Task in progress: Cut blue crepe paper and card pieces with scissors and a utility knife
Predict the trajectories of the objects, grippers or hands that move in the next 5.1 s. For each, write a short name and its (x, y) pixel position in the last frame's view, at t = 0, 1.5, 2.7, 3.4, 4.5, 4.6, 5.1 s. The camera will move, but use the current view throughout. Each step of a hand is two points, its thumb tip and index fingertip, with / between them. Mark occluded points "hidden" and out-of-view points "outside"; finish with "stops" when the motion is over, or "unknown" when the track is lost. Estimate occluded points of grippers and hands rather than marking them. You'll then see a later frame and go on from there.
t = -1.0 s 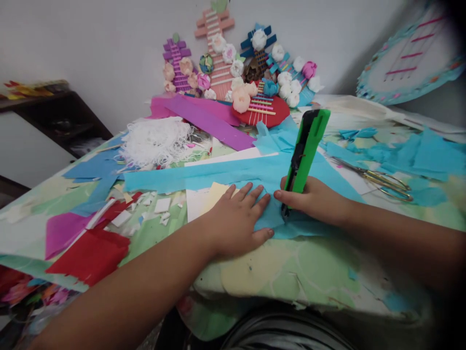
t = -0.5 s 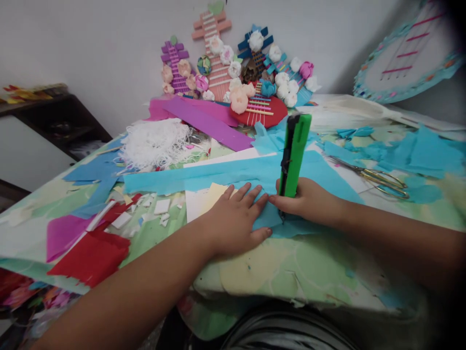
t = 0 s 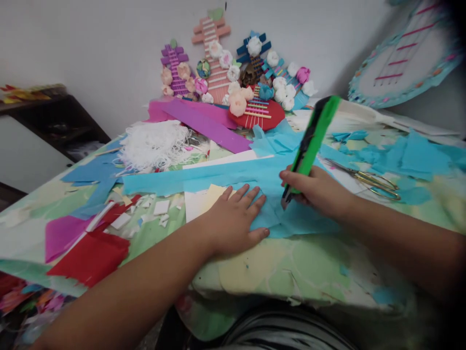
green and black utility knife: (310, 146) (341, 179) (318, 184) (352, 276) (314, 237) (314, 238) (332, 190)
large light blue crepe paper sheet: (269, 179) (269, 179) (269, 179) (269, 179) (279, 181) (279, 180) (283, 179)
right hand: (279, 177)/(289, 192) (282, 202)/(288, 205) (283, 214)/(293, 223) (302, 235)/(291, 212) (303, 204)/(296, 190) (304, 201)/(297, 188) unknown

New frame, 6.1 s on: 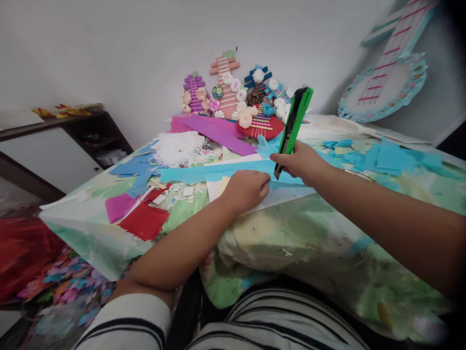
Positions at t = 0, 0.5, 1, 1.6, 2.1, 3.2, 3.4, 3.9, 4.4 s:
green and black utility knife: (293, 128) (280, 144) (283, 152) (294, 158) (310, 163) (302, 158) (293, 162) (288, 171) (340, 138)
left hand: (265, 184)/(267, 184) (266, 185)/(266, 185) (271, 194)/(269, 197) (267, 183)/(272, 185) (276, 201)/(277, 189) (277, 201)/(277, 187) (276, 201)/(276, 188) (276, 200)/(276, 187) (274, 214)/(268, 203)
right hand: (273, 157)/(279, 155) (272, 168)/(275, 170) (278, 176)/(281, 178) (276, 183)/(279, 185) (283, 190)/(289, 198) (280, 187)/(282, 193) (278, 189)/(281, 199) (278, 197)/(283, 205) (291, 153)/(290, 149)

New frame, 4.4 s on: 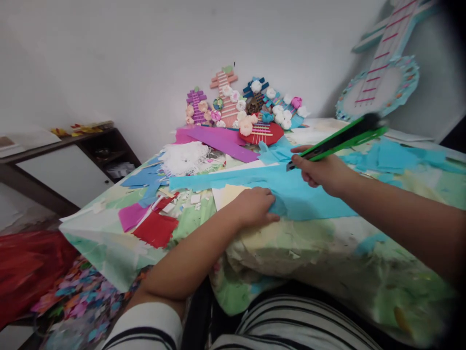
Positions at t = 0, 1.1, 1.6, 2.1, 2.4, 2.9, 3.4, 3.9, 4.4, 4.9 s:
green and black utility knife: (336, 142) (296, 149) (280, 147) (284, 149) (302, 147) (299, 143) (286, 152) (283, 153) (283, 154) (297, 147)
large light blue crepe paper sheet: (288, 189) (300, 183) (278, 175) (284, 181) (285, 184) (281, 185) (282, 191) (285, 194) (287, 196) (285, 189)
left hand: (279, 218)/(272, 207) (264, 156)/(263, 158) (257, 198)/(249, 177) (254, 179)/(240, 164) (267, 184)/(263, 178) (272, 205)/(270, 203) (275, 213)/(273, 208) (276, 212)/(273, 209) (274, 212)/(272, 208) (271, 203)/(268, 202)
right hand: (291, 158)/(290, 154) (273, 160)/(268, 150) (261, 158)/(260, 143) (262, 157)/(259, 148) (273, 151)/(270, 154) (274, 162)/(275, 172) (267, 169)/(273, 179) (268, 172)/(274, 181) (269, 174)/(276, 183) (272, 163)/(274, 172)

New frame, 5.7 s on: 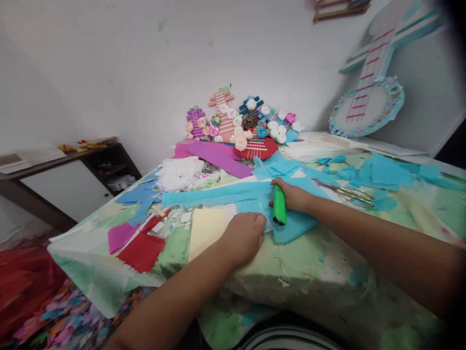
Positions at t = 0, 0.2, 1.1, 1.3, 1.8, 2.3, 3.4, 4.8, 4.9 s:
green and black utility knife: (279, 205) (280, 204) (284, 205) (284, 203) (263, 194) (256, 184) (287, 144) (273, 176) (273, 176)
gold-handled scissors: (347, 193) (347, 193) (347, 193) (347, 193) (347, 193) (347, 193) hidden (339, 190) (338, 190)
large light blue crepe paper sheet: (269, 197) (269, 197) (270, 199) (271, 199) (283, 210) (277, 205) (279, 199) (285, 204) (285, 204)
left hand: (261, 233)/(262, 230) (260, 233)/(260, 230) (251, 198)/(249, 197) (253, 184)/(251, 182) (252, 184)/(250, 180) (261, 238)/(265, 233) (244, 184)/(243, 181) (233, 159)/(226, 162) (232, 158)/(226, 160)
right hand: (271, 205)/(271, 186) (272, 205)/(271, 187) (275, 207)/(271, 189) (275, 205)/(272, 187) (258, 192)/(255, 177) (248, 191)/(247, 173) (268, 152)/(264, 165) (342, 196)/(356, 198) (339, 195)/(352, 196)

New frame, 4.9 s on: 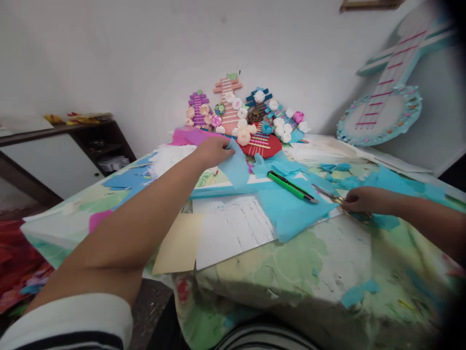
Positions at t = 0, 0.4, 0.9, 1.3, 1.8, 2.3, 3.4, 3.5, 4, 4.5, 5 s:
gold-handled scissors: (339, 200) (363, 158) (284, 192) (281, 192) (276, 190) (272, 190) (256, 194) (257, 192) (248, 195) (238, 197) (263, 197)
small light blue crepe paper piece: (235, 166) (233, 166) (234, 168) (234, 168) (232, 166) (231, 168) (226, 171) (225, 170) (225, 167) (225, 168) (220, 162)
left hand: (233, 154)/(226, 156) (230, 153)/(224, 155) (230, 154)/(225, 158) (229, 154)/(226, 159) (227, 153)/(221, 156) (225, 155)/(220, 157) (220, 156)/(214, 158) (220, 156)/(215, 158) (221, 154)/(216, 157) (219, 153)/(212, 154) (217, 150)/(212, 153)
right hand: (340, 206)/(353, 209) (341, 164)/(357, 155) (280, 203)/(285, 196) (279, 203)/(288, 198) (273, 199)/(280, 195) (268, 200)/(279, 196) (254, 206)/(265, 199) (256, 205)/(267, 198) (244, 206)/(258, 201) (238, 209)/(249, 200) (260, 206)/(273, 202)

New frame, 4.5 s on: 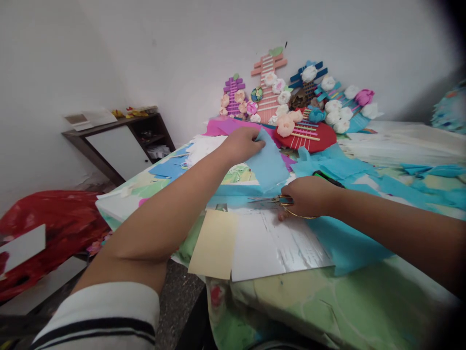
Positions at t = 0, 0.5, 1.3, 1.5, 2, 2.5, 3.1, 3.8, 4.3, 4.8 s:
gold-handled scissors: (280, 200) (316, 205) outside hidden hidden hidden outside outside outside outside
small light blue crepe paper piece: (268, 164) (263, 157) outside outside outside outside outside hidden hidden hidden
right hand: (280, 214)/(293, 205) (312, 216)/(329, 213) outside/(371, 339) outside unknown

